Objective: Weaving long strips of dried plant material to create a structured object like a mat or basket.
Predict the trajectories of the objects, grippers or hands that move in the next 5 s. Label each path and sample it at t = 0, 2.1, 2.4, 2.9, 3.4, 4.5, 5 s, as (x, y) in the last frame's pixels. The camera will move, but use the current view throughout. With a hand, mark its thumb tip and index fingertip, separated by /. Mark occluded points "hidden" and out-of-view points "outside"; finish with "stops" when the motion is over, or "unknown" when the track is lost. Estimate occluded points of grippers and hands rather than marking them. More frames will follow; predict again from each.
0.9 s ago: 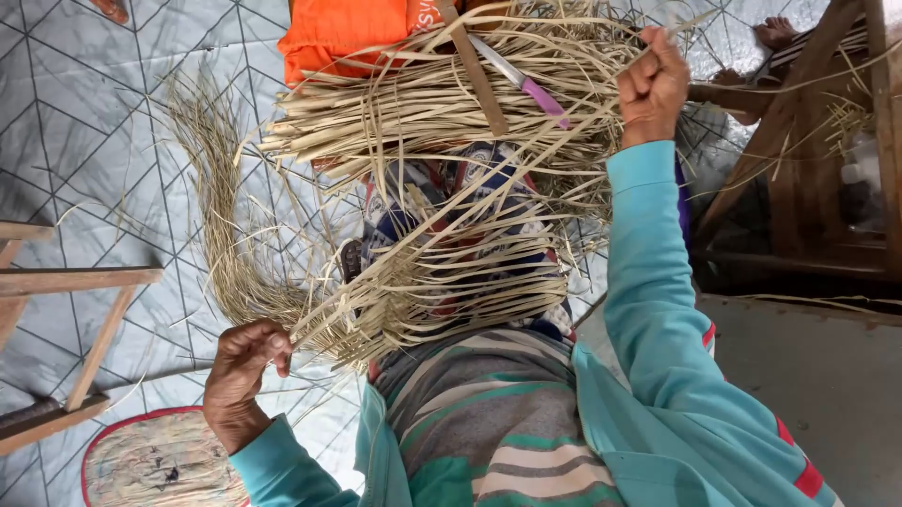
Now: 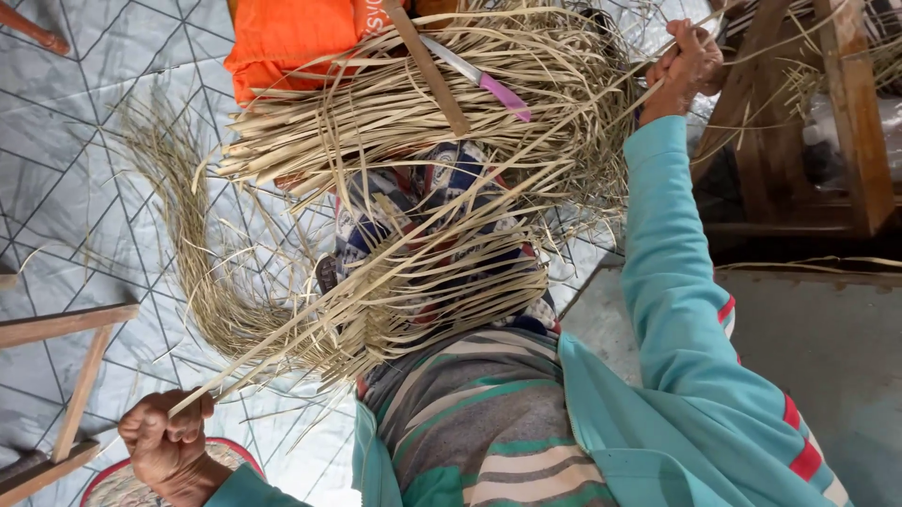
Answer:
knife with pink handle: (476, 76) hidden (380, 245) (356, 250) (381, 292) hidden hidden
long dried leaf strip: (423, 232) (278, 275) (323, 261) (337, 255) (350, 271) (292, 272) (326, 270)
left hand: (147, 417)/(167, 431) (298, 299)/(295, 283) (330, 288)/(330, 282) (350, 283)/(347, 279) (329, 273)/(333, 262) (279, 269)/(289, 262) (309, 269)/(314, 267)
right hand: (692, 18)/(679, 29) (454, 113)/(483, 130) (375, 271)/(368, 254) (342, 276)/(351, 287) (370, 308)/(386, 314) unknown

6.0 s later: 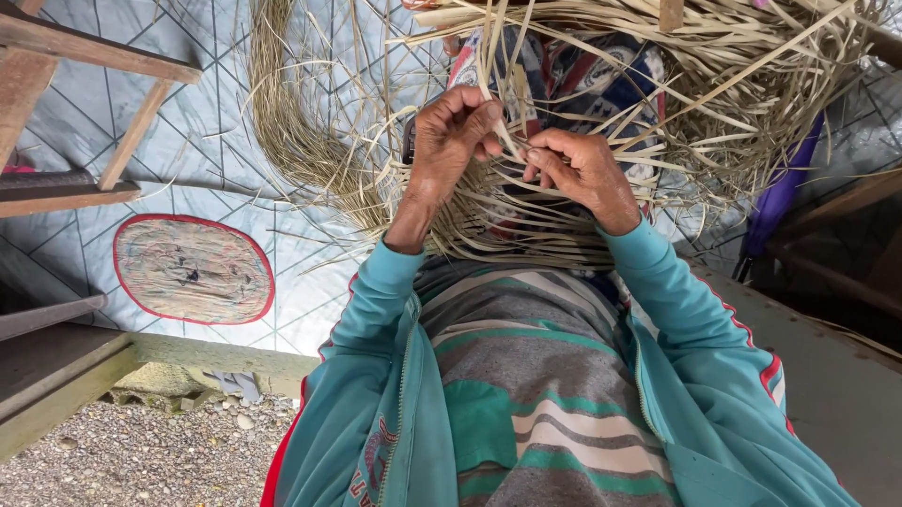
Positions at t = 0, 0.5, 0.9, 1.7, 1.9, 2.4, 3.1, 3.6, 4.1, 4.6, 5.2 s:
long dried leaf strip: (505, 132) (521, 123) (496, 125) (501, 129) (495, 126) (466, 139) (479, 125) (484, 137) (480, 127) (520, 138) (526, 152)
left hand: (497, 114)/(494, 114) (472, 123)/(475, 125) (460, 117)/(467, 123) (482, 134)/(489, 114) (473, 134)/(489, 123) (340, 152)/(345, 158) (202, 190)/(180, 174) (429, 156)/(434, 163) (359, 151)/(360, 135) (508, 155)/(513, 152) (508, 168)/(519, 168)
right hand: (529, 158)/(523, 156) (546, 140)/(539, 138) (534, 121)/(513, 130) (518, 134)/(522, 131) (508, 128)/(511, 124) (531, 132)/(541, 131) (562, 111)/(569, 122) (531, 112)/(541, 123) (545, 121)/(551, 118) (535, 139)/(538, 136) (570, 103)/(561, 95)

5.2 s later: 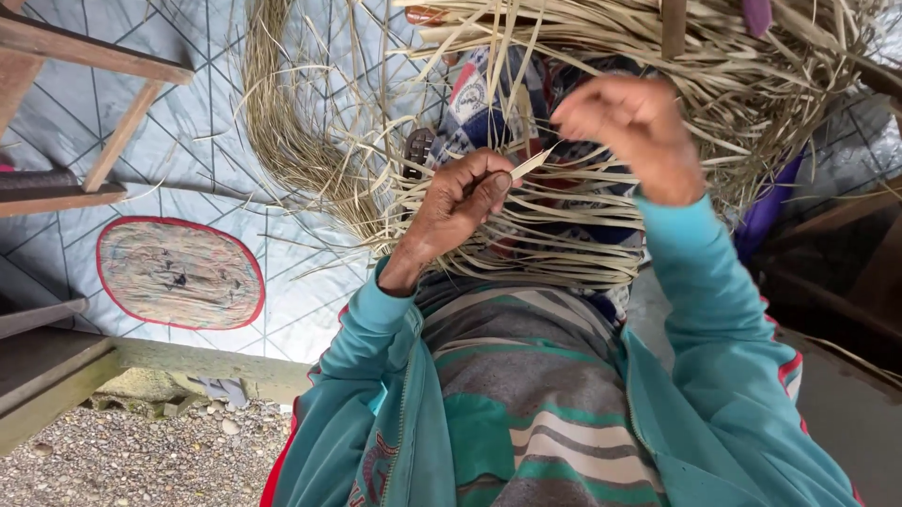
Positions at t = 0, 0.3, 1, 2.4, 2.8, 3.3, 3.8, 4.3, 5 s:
knife with pink handle: (754, 8) (754, 8) (754, 8) (754, 8) (754, 8) outside (659, 57) (555, 117) (550, 132)
long dried leaf strip: (527, 166) (534, 173) (545, 164) (509, 155) (550, 149) (539, 141) (545, 137) (549, 147) (547, 158)
left hand: (509, 182)/(519, 182) (508, 176)/(525, 177) (531, 169)/(534, 166) (270, 29)/(279, 26) (539, 134)/(550, 141) (531, 152)/(542, 138) (531, 139)/(543, 126) (538, 150)/(546, 135) (536, 151)/(544, 151)
right hand: (570, 120)/(561, 113) (558, 157)/(547, 163) (562, 160)/(558, 157) (593, 163)/(594, 157) (563, 146)/(558, 144) outside (658, 113)/(656, 96) (589, 172)/(576, 141) (576, 184)/(568, 152)

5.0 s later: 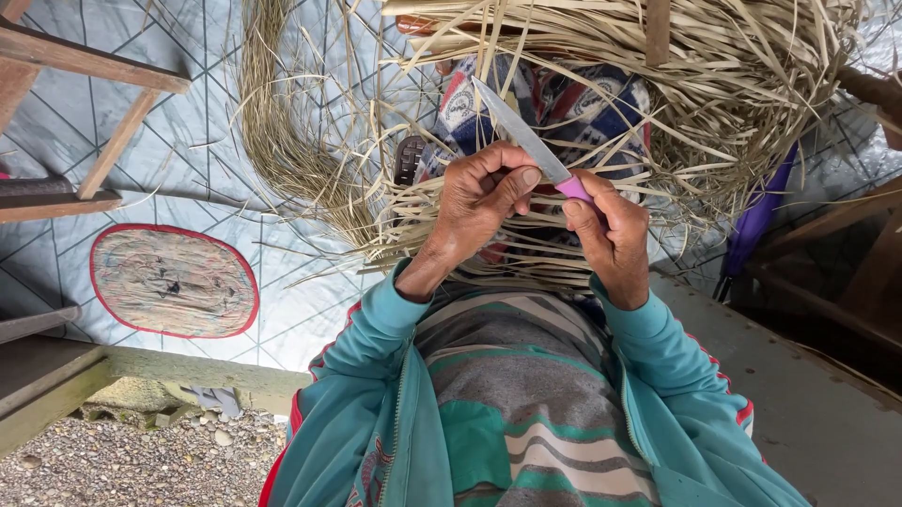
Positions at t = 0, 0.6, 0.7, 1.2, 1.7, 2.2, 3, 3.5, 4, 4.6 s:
knife with pink handle: (544, 158) (548, 157) (543, 157) (541, 153) (557, 176) (603, 134) (587, 130) (597, 130) (586, 148) (605, 129)
long dried leaf strip: (543, 175) (544, 178) (542, 178) (542, 176) (544, 180) (562, 193) (551, 186) (556, 184) (552, 190) (562, 181)
left hand: (531, 167)/(539, 168) (533, 177)/(538, 169) (533, 176)/(537, 171) (531, 173)/(537, 168) (534, 179)/(539, 174) (560, 198)/(558, 177) (538, 177)/(545, 191) (535, 179)/(546, 189) (539, 183)/(547, 193) (542, 189)/(551, 195)
right hand: (571, 200)/(564, 168) (571, 201)/(562, 180) (569, 201)/(562, 181) (567, 201)/(560, 176) (568, 208)/(566, 197) (575, 189)/(576, 195) (563, 181)/(559, 186) (568, 180)/(567, 185) (562, 180)/(558, 191) (579, 175)/(576, 175)

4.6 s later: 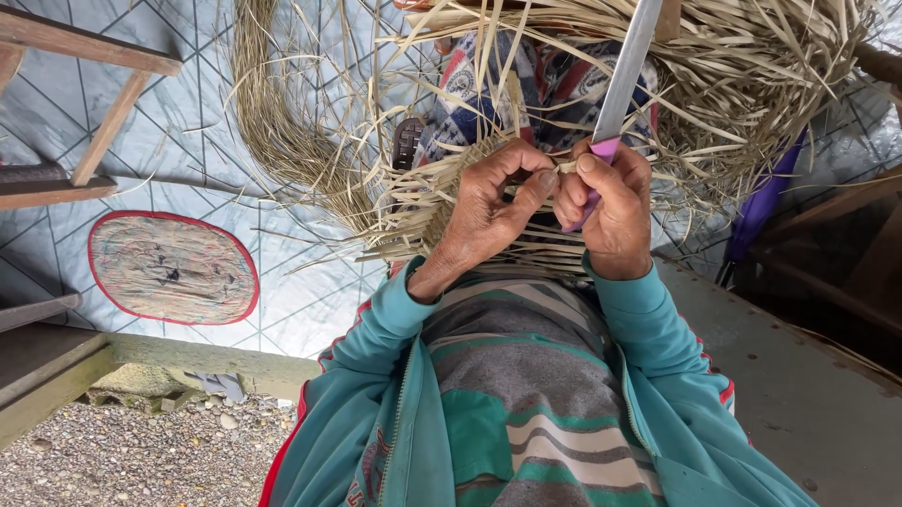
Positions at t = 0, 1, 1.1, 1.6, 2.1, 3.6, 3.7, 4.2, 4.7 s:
knife with pink handle: (613, 110) (601, 115) (583, 129) (572, 156) (571, 154) (585, 154) (585, 155) (575, 158) (585, 161)
left hand: (545, 174)/(554, 182) (555, 184)/(563, 165) (556, 181)/(564, 162) (559, 176)/(563, 160) (560, 179)/(567, 164) (559, 180)/(567, 160) (559, 180)/(567, 160) (554, 174)/(561, 162) (555, 176)/(564, 167)
right hand: (584, 160)/(580, 160) (585, 168)/(578, 158) (595, 172)/(587, 155) (595, 190)/(582, 179) (593, 191)/(582, 178) (595, 192)/(583, 178) (593, 192)/(581, 178) (587, 195)/(573, 185) (597, 199)/(583, 186)

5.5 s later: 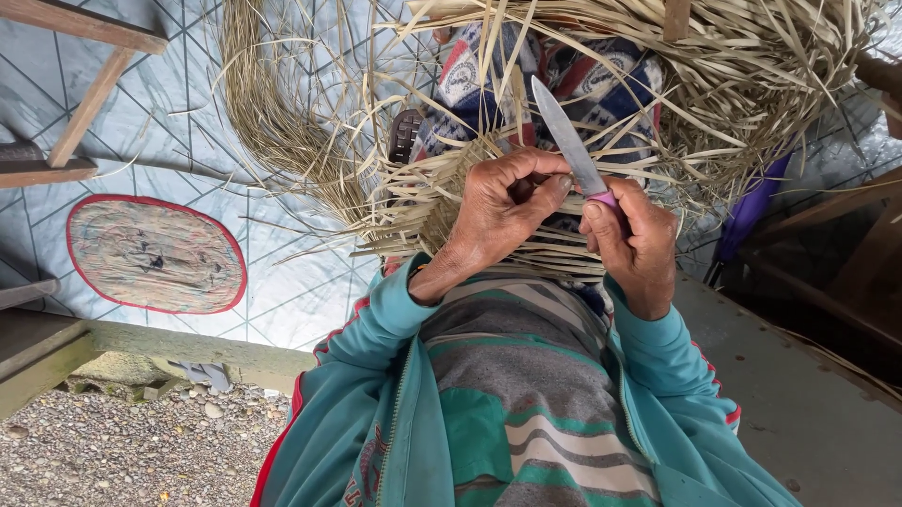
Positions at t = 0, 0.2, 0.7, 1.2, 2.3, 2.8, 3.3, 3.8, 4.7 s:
knife with pink handle: (581, 165) (581, 166) (586, 165) (582, 165) (597, 177) (627, 129) (621, 125) stops
left hand: (560, 177)/(573, 165) (560, 175)/(572, 167) (565, 182)/(576, 170) (563, 183)/(575, 168) (571, 177)/(586, 172) (574, 194)/(577, 175) (558, 195)/(561, 189) (550, 186)/(553, 194) (554, 164)/(560, 189)
right hand: (598, 201)/(584, 187) (594, 203)/(583, 189) (598, 201)/(585, 190) (595, 198)/(584, 184) (595, 211)/(582, 203) (599, 183)/(593, 189) (581, 175)/(576, 187) (570, 176)/(564, 191) (579, 171)/(574, 183)

